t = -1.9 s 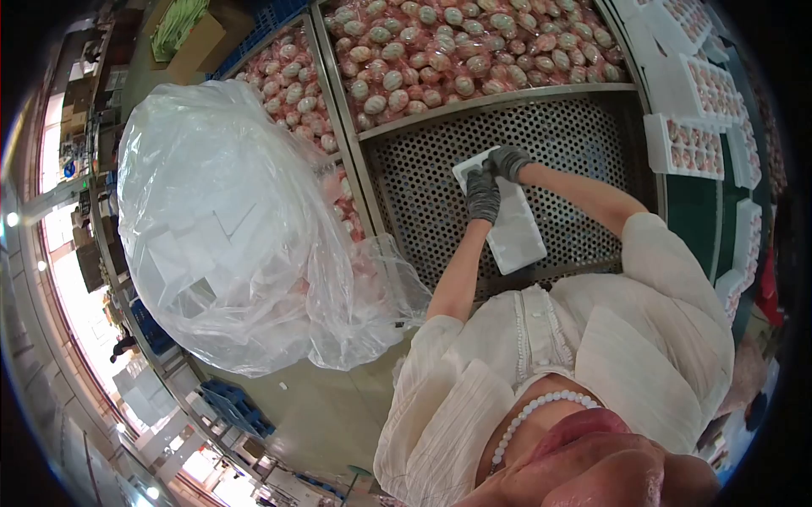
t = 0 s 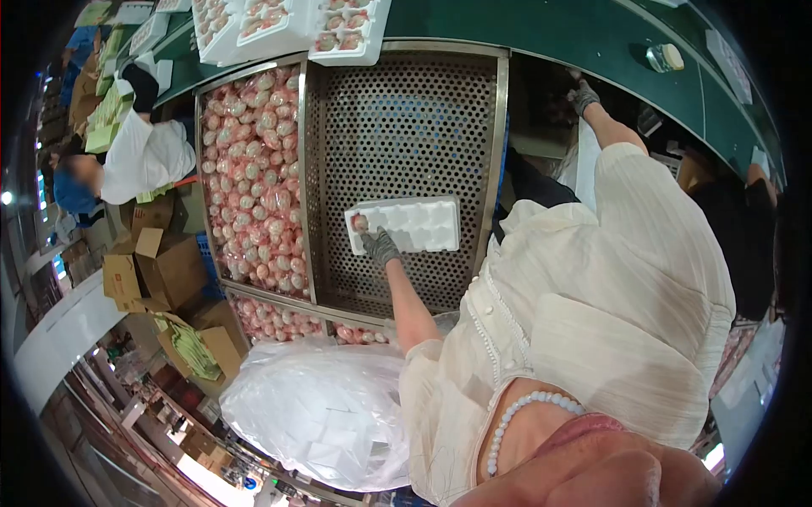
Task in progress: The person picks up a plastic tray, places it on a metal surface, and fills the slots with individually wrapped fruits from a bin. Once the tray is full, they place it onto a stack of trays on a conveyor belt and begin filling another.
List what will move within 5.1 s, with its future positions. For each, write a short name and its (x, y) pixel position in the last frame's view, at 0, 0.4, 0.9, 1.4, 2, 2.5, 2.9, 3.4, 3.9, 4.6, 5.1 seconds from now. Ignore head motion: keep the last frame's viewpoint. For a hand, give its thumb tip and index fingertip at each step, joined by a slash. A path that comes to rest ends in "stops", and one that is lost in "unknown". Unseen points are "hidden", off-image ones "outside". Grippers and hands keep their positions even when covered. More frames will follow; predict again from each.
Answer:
plastic-wrapped egg: hidden hidden hidden (251, 143) (350, 226) (342, 230) (353, 228) (352, 225) (359, 222) stops
plastic-wrapped egg: hidden hidden hidden hidden hidden hidden hidden hidden hidden (284, 92) (361, 186)
left hand: (381, 229)/(361, 232) (360, 226)/(351, 231) (359, 223)/(352, 236) (356, 223)/(352, 231) (349, 228)/(351, 225) (352, 234)/(350, 233) (374, 227)/(366, 225) (364, 230)/(363, 229) (366, 224)/(354, 230) (367, 217)/(364, 233) (368, 208)/(356, 207)
right hand: (570, 76)/(565, 79) (477, 127)/(474, 122) (276, 144)/(264, 138) (264, 139)/(260, 138) (348, 225)/(344, 215) (351, 231)/(336, 224) (353, 230)/(352, 225) (362, 217)/(364, 215) (332, 197)/(331, 194) (283, 95)/(286, 93) (363, 181)/(363, 183)

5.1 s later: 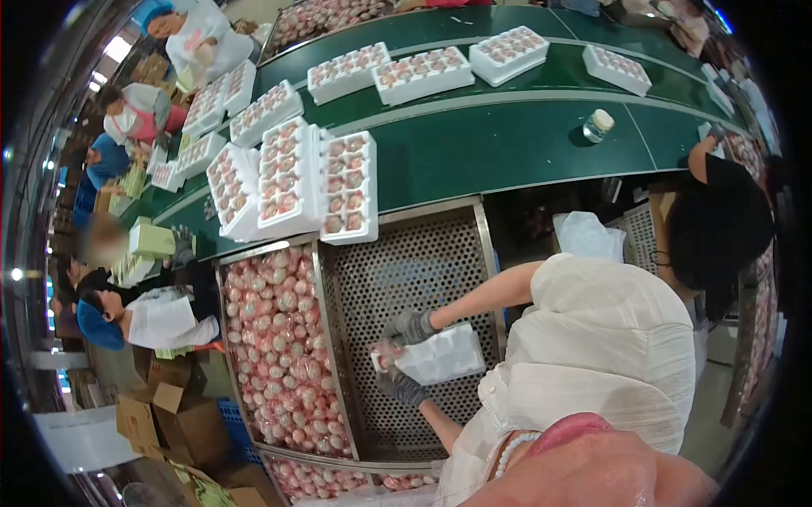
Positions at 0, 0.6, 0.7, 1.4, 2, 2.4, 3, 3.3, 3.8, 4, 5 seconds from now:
plastic-wrapped egg: (388, 347) (433, 329) (446, 340) (415, 370) (425, 371) (403, 365) (401, 362) (403, 356) (408, 358) (410, 357) (416, 349)
left hand: (397, 366)/(385, 366) (436, 332)/(433, 321) (430, 340)/(429, 332) (412, 386)/(413, 379) (420, 381)/(421, 377) (395, 374)/(396, 372) (402, 364)/(394, 362) (401, 363)/(396, 361) (406, 365)/(405, 360) (409, 363)/(405, 358) (431, 356)/(421, 354)
right hand: (390, 343)/(390, 344) (451, 351)/(444, 342) (455, 359)/(441, 348) (417, 364)/(411, 361) (431, 374)/(417, 375) (407, 372)/(393, 360) (402, 367)/(392, 356) (409, 363)/(401, 349) (416, 367)/(405, 354) (421, 361)/(407, 350) (417, 354)/(414, 342)

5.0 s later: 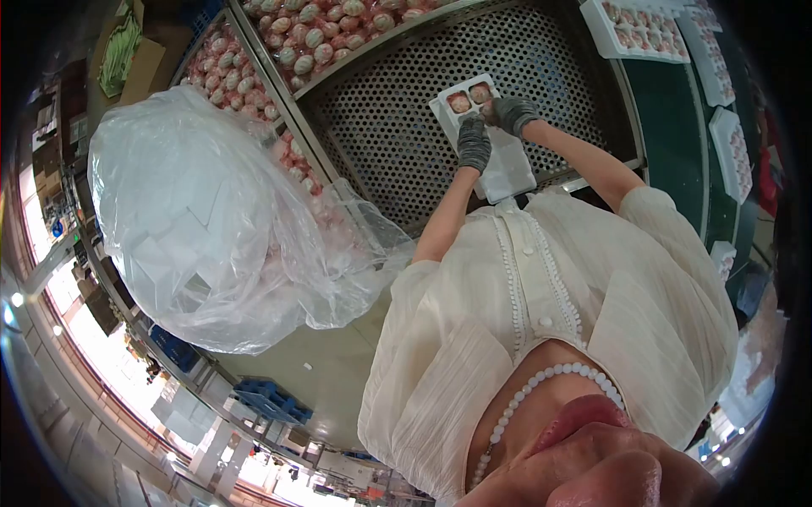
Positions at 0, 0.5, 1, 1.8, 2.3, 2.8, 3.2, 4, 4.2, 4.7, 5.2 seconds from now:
plastic-wrapped egg: (490, 113) (489, 113) hidden hidden (475, 105) stops
plastic-wrapped egg: hidden hidden hidden hidden outside outside (463, 110) (490, 118) (471, 123) (457, 124) (454, 116)
left hand: (483, 132)/(480, 119) (481, 133)/(481, 117) (480, 132)/(480, 120) (482, 133)/(482, 121) (473, 121)/(461, 107) (442, 86)/(439, 79) (444, 110)/(442, 109) (471, 120)/(468, 117) (453, 124)/(451, 121) (446, 118)/(442, 115) (445, 116)/(443, 115)
right hand: (490, 117)/(500, 109) (492, 117)/(493, 105) (487, 116)/(488, 114) (490, 119)/(492, 116) outside outside (463, 110)/(468, 97) (489, 128)/(501, 112) (476, 139)/(472, 105) (464, 140)/(461, 113) (455, 119)/(452, 108)

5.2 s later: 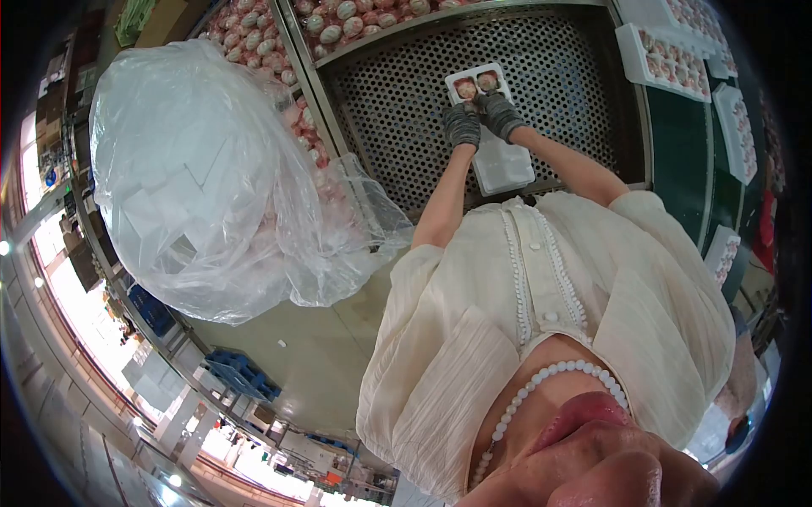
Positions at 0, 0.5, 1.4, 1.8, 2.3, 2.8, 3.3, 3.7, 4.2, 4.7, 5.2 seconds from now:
plastic-wrapped egg: hidden hidden hidden outside (501, 107) (516, 158) (507, 124) (503, 130) (505, 126) stops
left hand: (467, 108)/(464, 107) (462, 110)/(460, 112) (477, 121)/(452, 114) (475, 117)/(455, 113) (507, 107)/(498, 92) (508, 142)/(510, 141) (502, 136)/(500, 131) (498, 139)/(498, 130) (498, 138)/(497, 130) (502, 145)/(501, 137) (503, 143)/(499, 132)
right hand: (477, 113)/(476, 101) (475, 108)/(480, 103) outside outside (508, 97)/(504, 91) (517, 166)/(513, 148) (511, 129)/(516, 109) (505, 132)/(504, 117) (500, 125)/(501, 125) (507, 131)/(509, 130) (520, 14)/(525, 3)

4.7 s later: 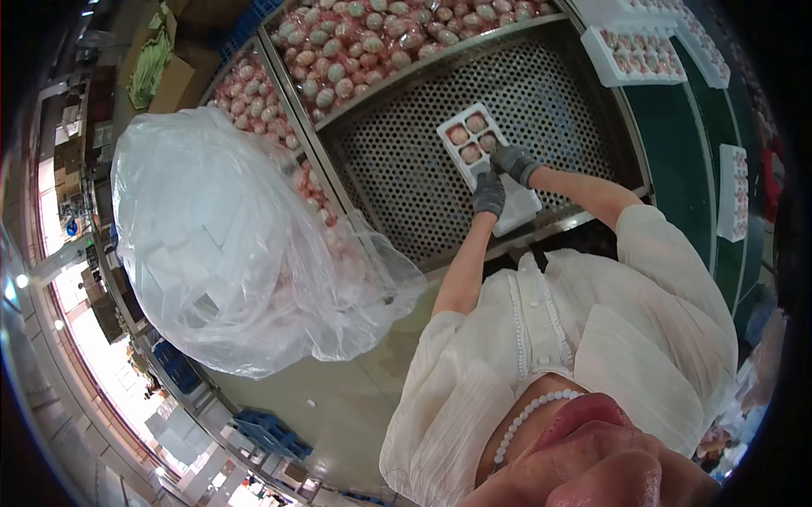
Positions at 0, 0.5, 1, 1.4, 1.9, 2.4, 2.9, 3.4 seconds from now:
plastic-wrapped egg: hidden hidden (474, 10) (472, 150) (492, 181) (480, 173) stops
left hand: (497, 182)/(494, 174) (497, 179)/(491, 169) (479, 165)/(473, 152) (473, 157)/(475, 151) (478, 182)/(474, 179) (476, 193)/(473, 181) (485, 194)/(477, 184) (479, 178)/(466, 179)
right hand: (498, 166)/(500, 165) (488, 48)/(490, 36) (484, 16)/(485, 12) (489, 181)/(482, 169) (490, 185)/(488, 170) (482, 174)/(479, 156) (480, 178)/(484, 175) (505, 137)/(503, 127)

